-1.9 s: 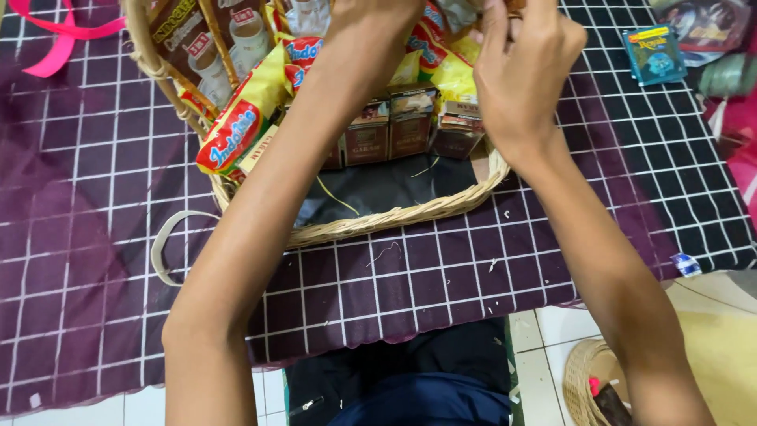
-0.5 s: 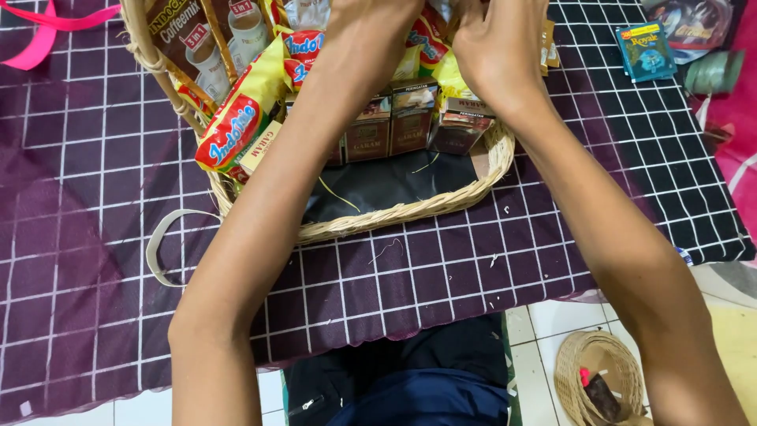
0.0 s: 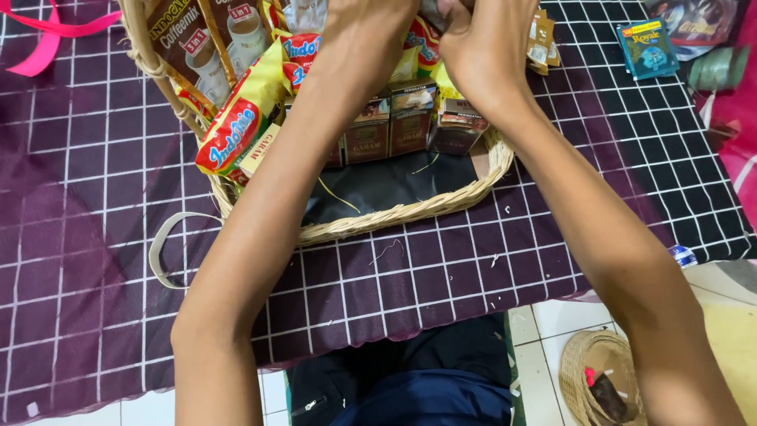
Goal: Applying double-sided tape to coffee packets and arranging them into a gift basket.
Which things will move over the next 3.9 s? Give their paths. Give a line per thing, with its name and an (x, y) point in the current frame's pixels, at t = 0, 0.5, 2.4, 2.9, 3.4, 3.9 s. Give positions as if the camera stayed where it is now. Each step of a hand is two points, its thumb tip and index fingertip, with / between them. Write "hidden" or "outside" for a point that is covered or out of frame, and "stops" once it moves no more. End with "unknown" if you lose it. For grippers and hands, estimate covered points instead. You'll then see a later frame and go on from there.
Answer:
brown Indocafe Coffeemix sachet: (433, 11) (431, 11) hidden outside stops

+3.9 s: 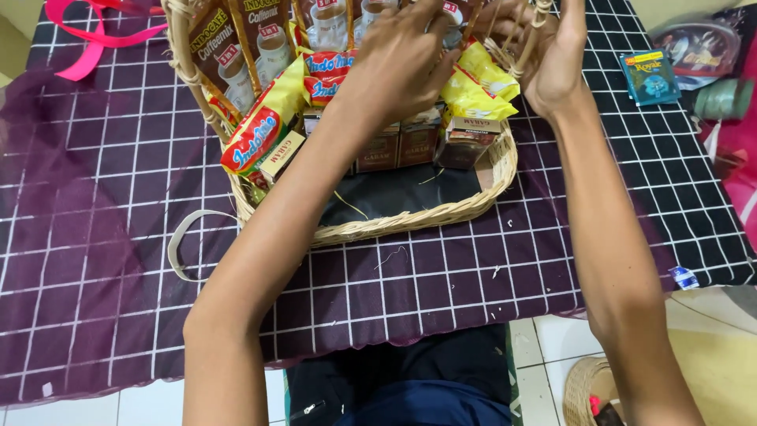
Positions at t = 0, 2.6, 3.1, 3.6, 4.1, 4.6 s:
left hand: (458, 51)/(442, 27) (463, 71)/(432, 62) (459, 72)/(431, 55) (450, 59)/(432, 46) (380, 37)/(412, 12) unknown

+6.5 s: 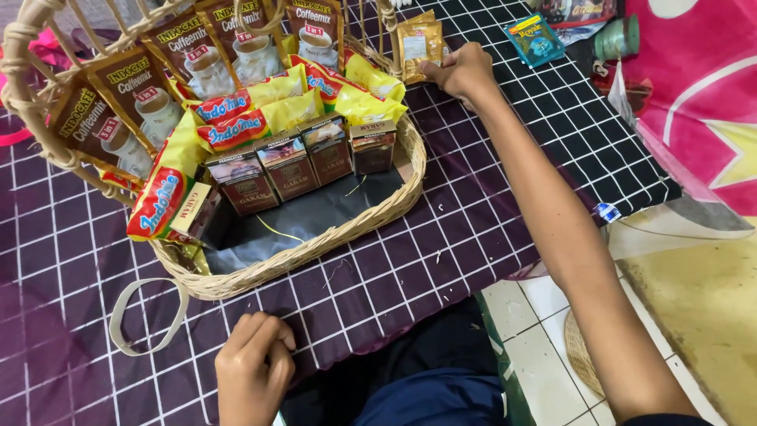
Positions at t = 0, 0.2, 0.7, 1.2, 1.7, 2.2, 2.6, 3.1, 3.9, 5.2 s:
brown Indocafe Coffeemix sachet: hidden hidden hidden hidden hidden hidden hidden (511, 32) (528, 37) (280, 225)
bunch of gold-brown coffee sachets: (419, 47) (420, 46) (417, 49) (423, 46) (472, 31) (488, 33) (495, 32) (478, 26) (480, 33) (442, 78)
left hand: (266, 337)/(287, 351) (266, 338)/(286, 351) (266, 338)/(286, 351) (262, 337)/(288, 350) (300, 326)/(331, 334) (434, 167)/(455, 146) (512, 28)/(477, 14) (467, 27)/(466, 33) (472, 47)/(437, 28) (317, 256)/(298, 240)
right hand: (419, 65)/(442, 81) (420, 69)/(438, 79) (424, 69)/(431, 63) (432, 56)/(437, 56) (475, 42)/(474, 40) (497, 45)/(493, 36) (503, 29)/(491, 36) (508, 58)/(496, 48) (528, 55)/(534, 50) (353, 246)/(346, 222)

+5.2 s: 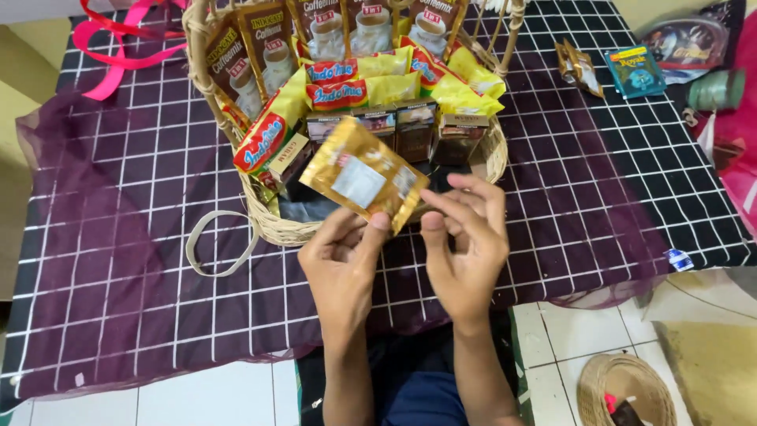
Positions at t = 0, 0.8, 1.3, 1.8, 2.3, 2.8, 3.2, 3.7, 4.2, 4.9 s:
brown Indocafe Coffeemix sachet: (363, 175) (441, 179) (462, 190) (474, 194) (478, 193) (479, 200) (482, 203) (481, 197) (462, 191) (459, 197)
left hand: (387, 214)/(372, 196) (403, 231)/(414, 210) (408, 242)/(428, 226) (423, 247)/(442, 229) (428, 244)/(443, 233) (430, 251)/(447, 234) (429, 252)/(447, 238) (424, 249)/(447, 234) (446, 247)/(439, 220) (437, 246)/(439, 240)
right hand: (430, 210)/(427, 187) (433, 218)/(432, 216) (440, 227)/(442, 229) (447, 233)/(453, 234) (452, 232)/(457, 234) (445, 239)/(457, 239) (451, 245)/(455, 243) (459, 239)/(458, 236) (454, 232)/(452, 228) (443, 248)/(497, 253)

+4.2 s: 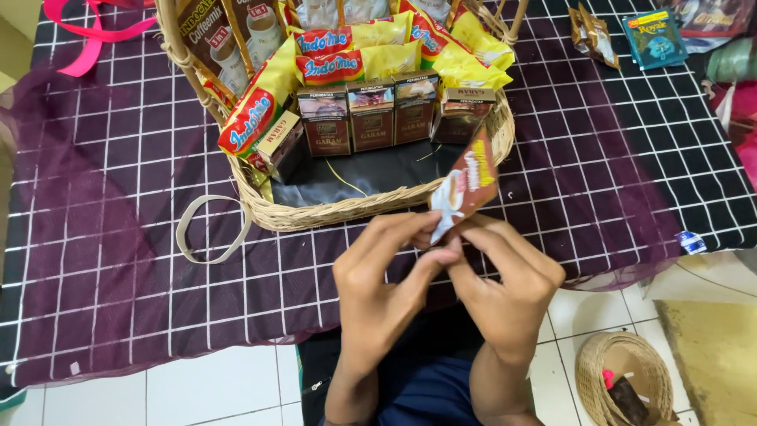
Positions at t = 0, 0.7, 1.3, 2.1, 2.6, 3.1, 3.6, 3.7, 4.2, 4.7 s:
brown Indocafe Coffeemix sachet: (465, 185) (462, 191) (457, 187) (450, 179) (472, 200) (431, 186) (448, 181) (444, 179) (444, 167) (464, 180)
left hand: (448, 244)/(441, 216) (438, 244)/(441, 237) (419, 235)/(428, 232) (417, 222)/(421, 222) (427, 239)/(441, 240) (402, 220)/(402, 225) (410, 223)/(421, 227) (416, 223)/(426, 227) (421, 219)/(419, 202) (422, 226)/(429, 222)
right hand: (456, 227)/(454, 223) (445, 243)/(502, 249) (441, 238)/(484, 213) (446, 235)/(487, 231) (449, 243)/(493, 250) (446, 244)/(490, 231) (437, 236)/(468, 230) (442, 231)/(471, 232) (441, 225)/(470, 225) (435, 235)/(488, 244)

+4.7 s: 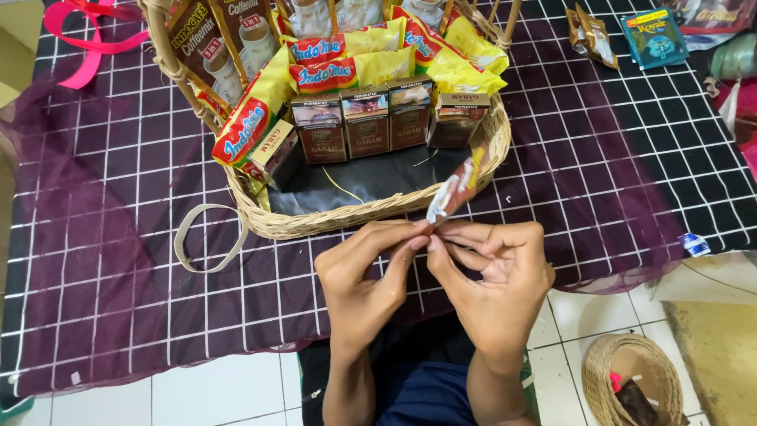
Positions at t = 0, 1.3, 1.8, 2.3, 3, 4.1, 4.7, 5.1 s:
brown Indocafe Coffeemix sachet: (458, 186) (446, 200) (471, 206) (452, 190) (465, 185) (459, 207) (470, 213) (458, 219)
left hand: (416, 233)/(423, 229) (406, 240)/(417, 238) (413, 249)/(433, 246) (417, 236)/(422, 231) (425, 236)/(435, 228) (411, 232)/(422, 234) (422, 238)/(431, 244) (426, 241)/(429, 248)
right hand: (430, 242)/(483, 250) (440, 246)/(482, 254) (448, 248)/(487, 275) (438, 240)/(483, 256) (447, 241)/(489, 249) (440, 252)/(466, 264) (449, 256)/(487, 282) (454, 259)/(490, 285)

